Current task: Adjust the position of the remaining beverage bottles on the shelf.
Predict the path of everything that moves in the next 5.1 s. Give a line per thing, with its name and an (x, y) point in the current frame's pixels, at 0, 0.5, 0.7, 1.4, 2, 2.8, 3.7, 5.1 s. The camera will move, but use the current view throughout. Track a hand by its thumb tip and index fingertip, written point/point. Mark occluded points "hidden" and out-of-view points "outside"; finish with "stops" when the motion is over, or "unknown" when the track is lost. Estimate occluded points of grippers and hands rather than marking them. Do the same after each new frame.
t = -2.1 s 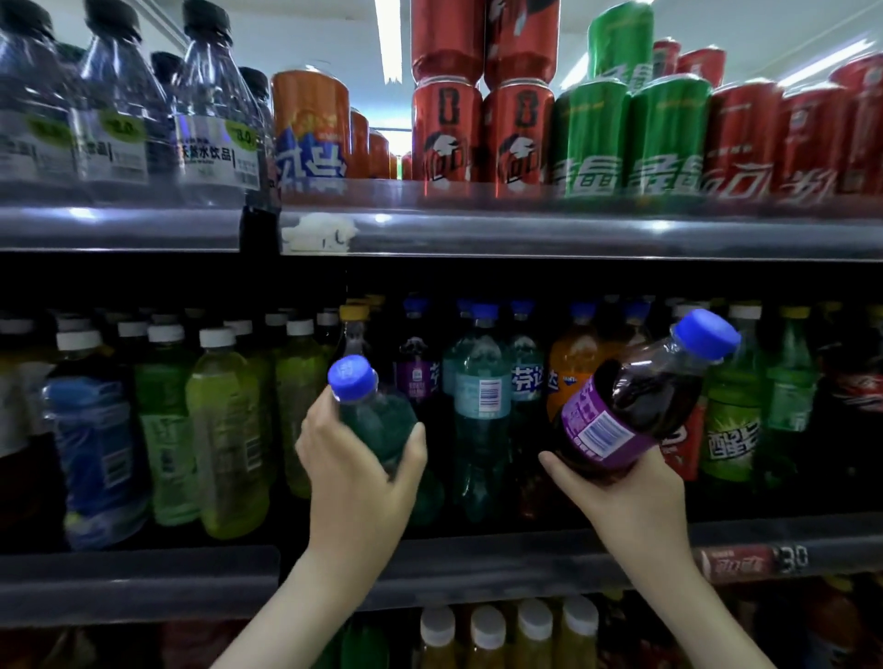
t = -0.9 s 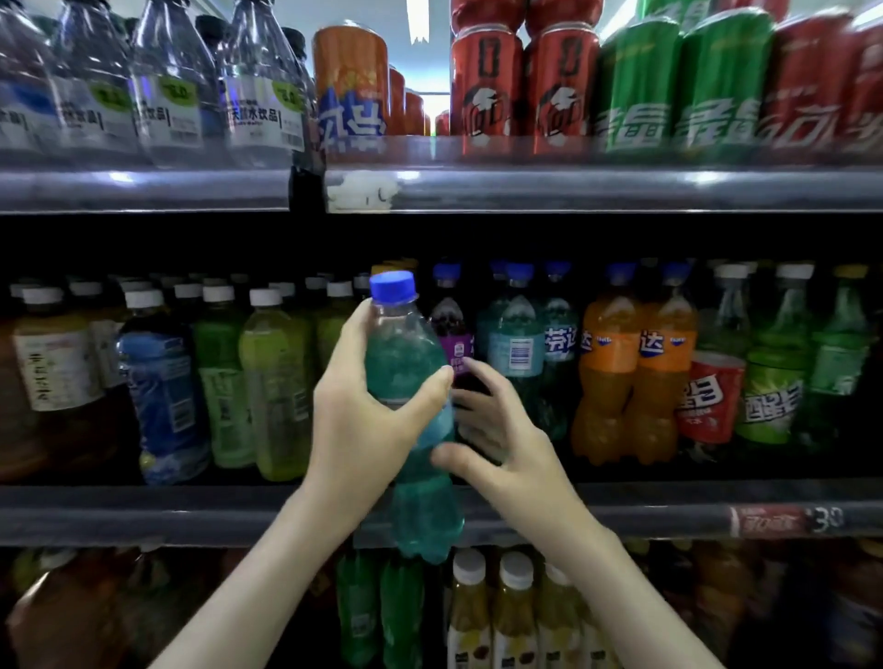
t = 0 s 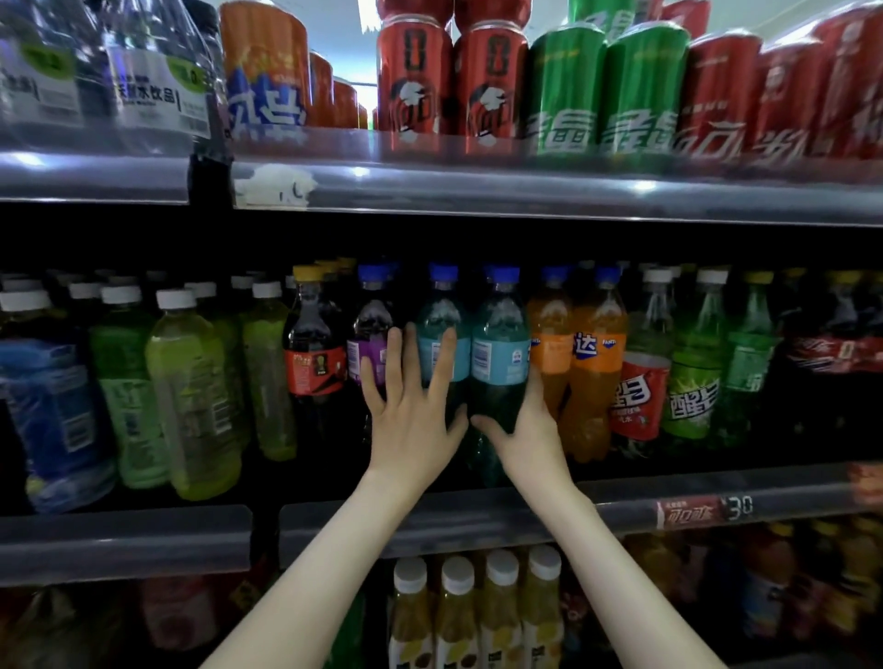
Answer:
large pink-label drink bottle with white cap: hidden outside outside outside outside outside outside (155, 636)
left hand: (463, 412)/(440, 331) outside/(313, 647) outside outside outside outside outside outside/(98, 615)
right hand: (470, 417)/(516, 351) outside/(313, 652) outside outside outside outside outside (117, 646)/(181, 579)

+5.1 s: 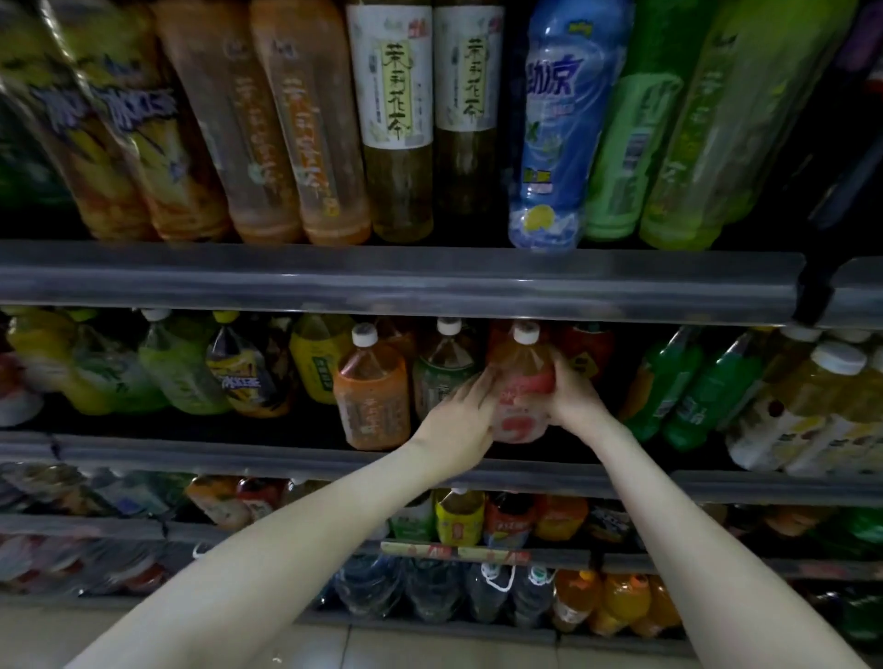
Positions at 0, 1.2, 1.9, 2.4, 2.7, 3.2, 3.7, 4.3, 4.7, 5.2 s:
dark drink bottle with red label and gold cap: outside outside outside outside (459, 627) (625, 443) (582, 400) (575, 385) (601, 401) (601, 401)
left hand: (489, 421)/(501, 363) outside outside outside outside/(427, 588) (528, 432)/(546, 375) (516, 421)/(539, 364) (515, 444)/(535, 387) (438, 551)/(446, 499) outside/(204, 642)
right hand: (508, 390)/(533, 346) outside outside outside (413, 632)/(454, 616) (668, 410)/(691, 421) (592, 346)/(613, 335) (563, 389)/(572, 335) (517, 479)/(539, 435) outside/(309, 629)

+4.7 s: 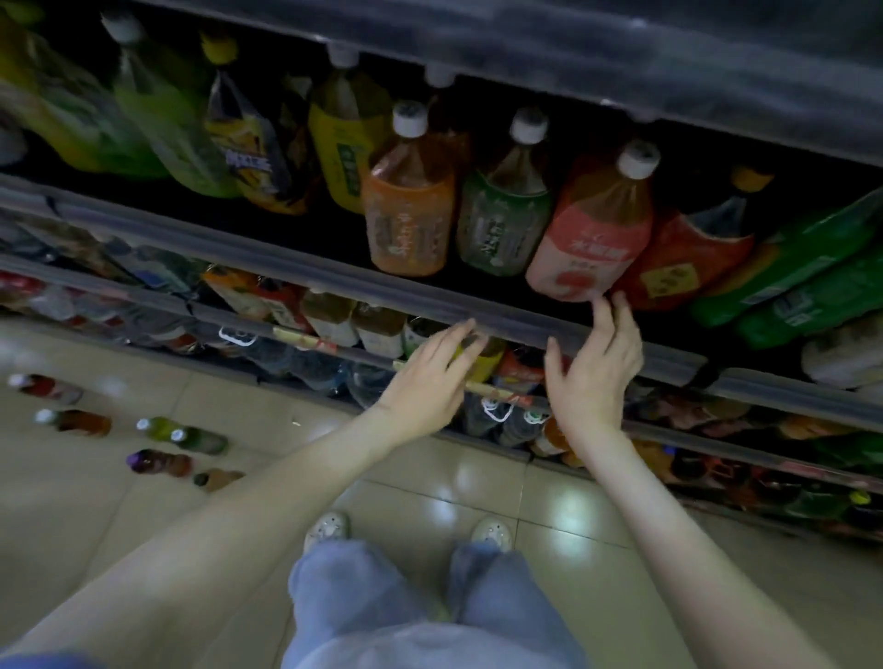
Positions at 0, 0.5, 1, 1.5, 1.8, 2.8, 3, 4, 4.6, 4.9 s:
peach juice bottle with pink label and black cap: (218, 480) (218, 480) (218, 480) (216, 480) (178, 485) outside outside outside outside outside
left hand: (454, 389)/(473, 342) (202, 452)/(227, 412) (109, 492)/(136, 463) (139, 487)/(153, 463) (122, 494)/(140, 462) outside outside outside outside outside
right hand: (558, 341)/(600, 299) (304, 454)/(321, 422) (193, 506)/(215, 474) (191, 490)/(206, 467) (163, 481)/(175, 476) outside outside unknown

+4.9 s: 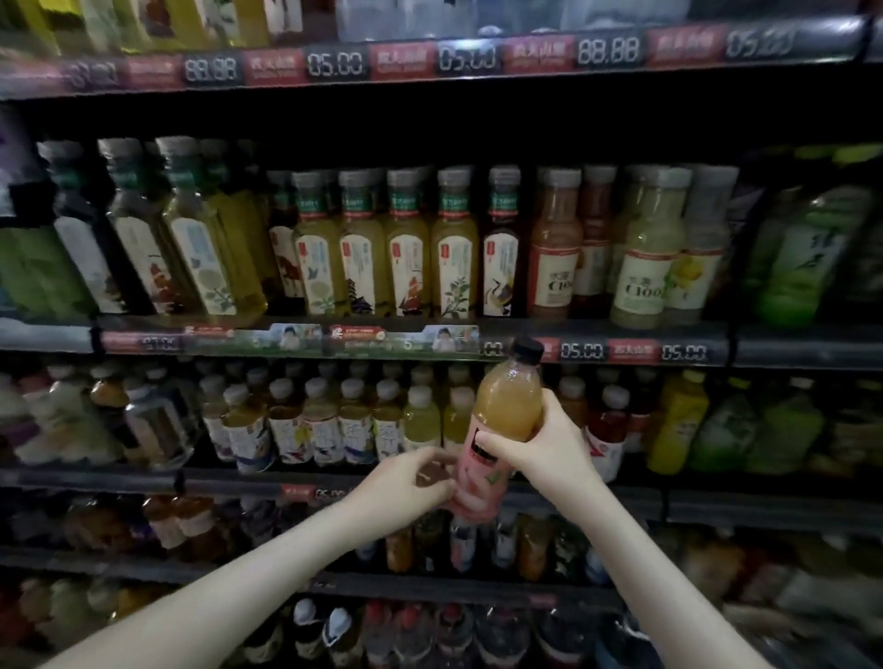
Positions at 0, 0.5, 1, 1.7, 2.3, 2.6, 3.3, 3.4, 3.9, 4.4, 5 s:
peach juice bottle with pink label and black cap: (497, 430) (805, 512) outside outside outside outside (878, 580) outside (756, 653) (415, 450) (358, 368)
left hand: (457, 480)/(464, 459) (699, 537)/(716, 516) outside outside outside outside (802, 623)/(749, 548) outside/(748, 591) outside/(631, 627) (332, 473)/(335, 444) (369, 408)/(374, 360)
right hand: (475, 434)/(507, 392) (749, 502)/(796, 468) outside outside outside outside (824, 589)/(787, 504) (845, 642)/(795, 541) (708, 658)/(695, 561) (396, 451)/(438, 400) (355, 372)/(397, 336)

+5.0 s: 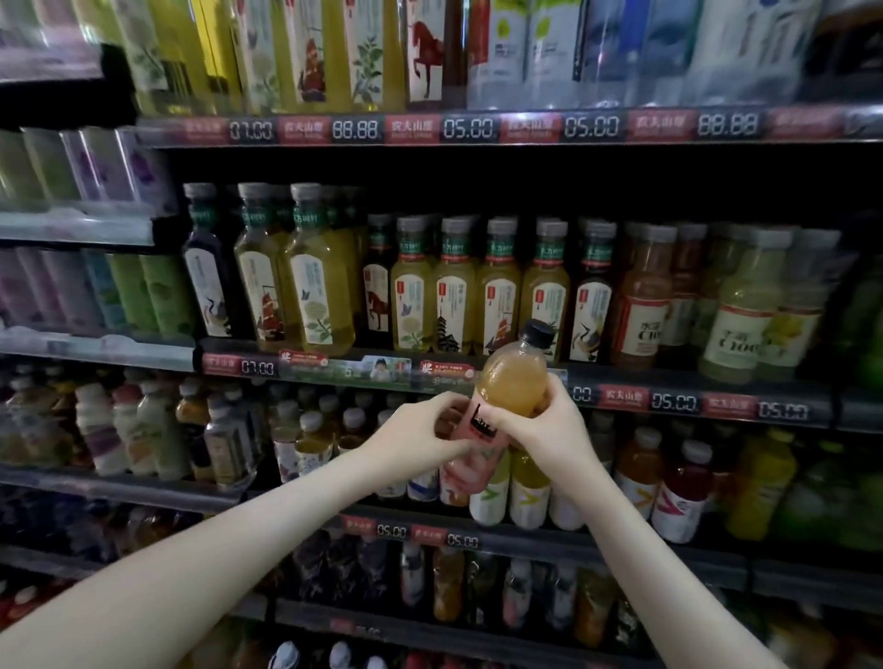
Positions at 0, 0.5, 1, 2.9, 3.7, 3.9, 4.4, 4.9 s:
peach juice bottle with pink label and black cap: (498, 407) (581, 385) (562, 386) outside outside stops
iced tea bottle with purple cap: hidden hidden hidden outside (658, 575) (721, 491) outside (813, 294)
left hand: (478, 445)/(479, 398) (473, 327)/(457, 281) (429, 314)/(386, 274) outside (680, 622)/(653, 577) (748, 544)/(715, 494) (779, 342)/(760, 295) (773, 337)/(760, 263)
right hand: (476, 409)/(511, 376) (562, 383)/(597, 349) (541, 384)/(576, 354) outside (646, 614)/(651, 572) (717, 530)/(722, 495) outside (834, 310)/(877, 296)

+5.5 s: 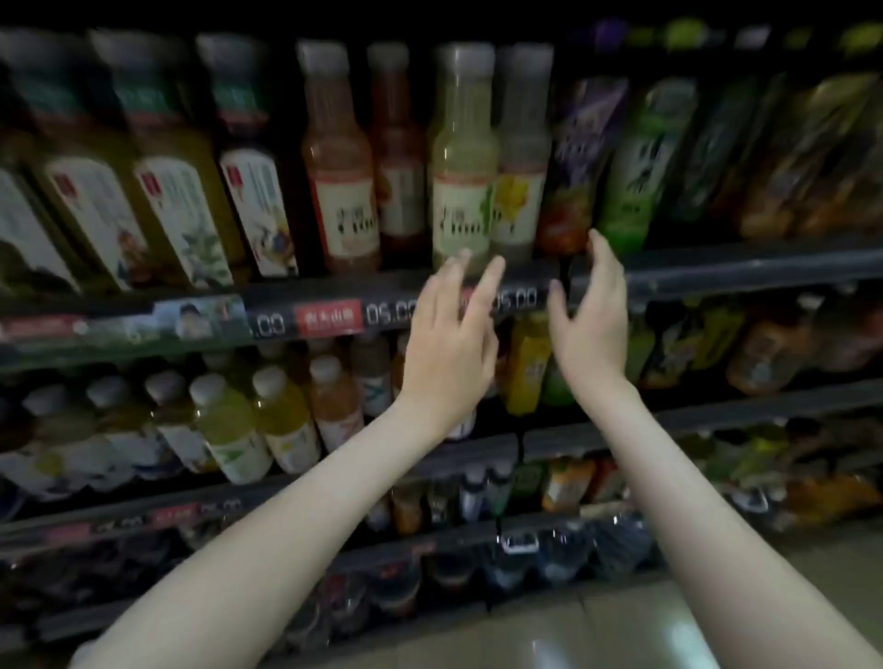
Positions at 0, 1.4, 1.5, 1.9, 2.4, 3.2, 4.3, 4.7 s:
dark green tea bottle with white cap: hidden (471, 602) (476, 545) (498, 421) (748, 200) (704, 139) hidden hidden
left hand: (482, 320)/(488, 260) (471, 643)/(459, 579) (481, 595)/(465, 536) (521, 425)/(507, 380) (618, 194)/(612, 128) (565, 261)/(573, 218) outside outside
right hand: (559, 276)/(596, 231) (457, 600)/(468, 591) (459, 550)/(470, 520) (467, 464)/(483, 393) (690, 228)/(746, 187) (670, 194)/(735, 149) (272, 638)/(269, 614) outside

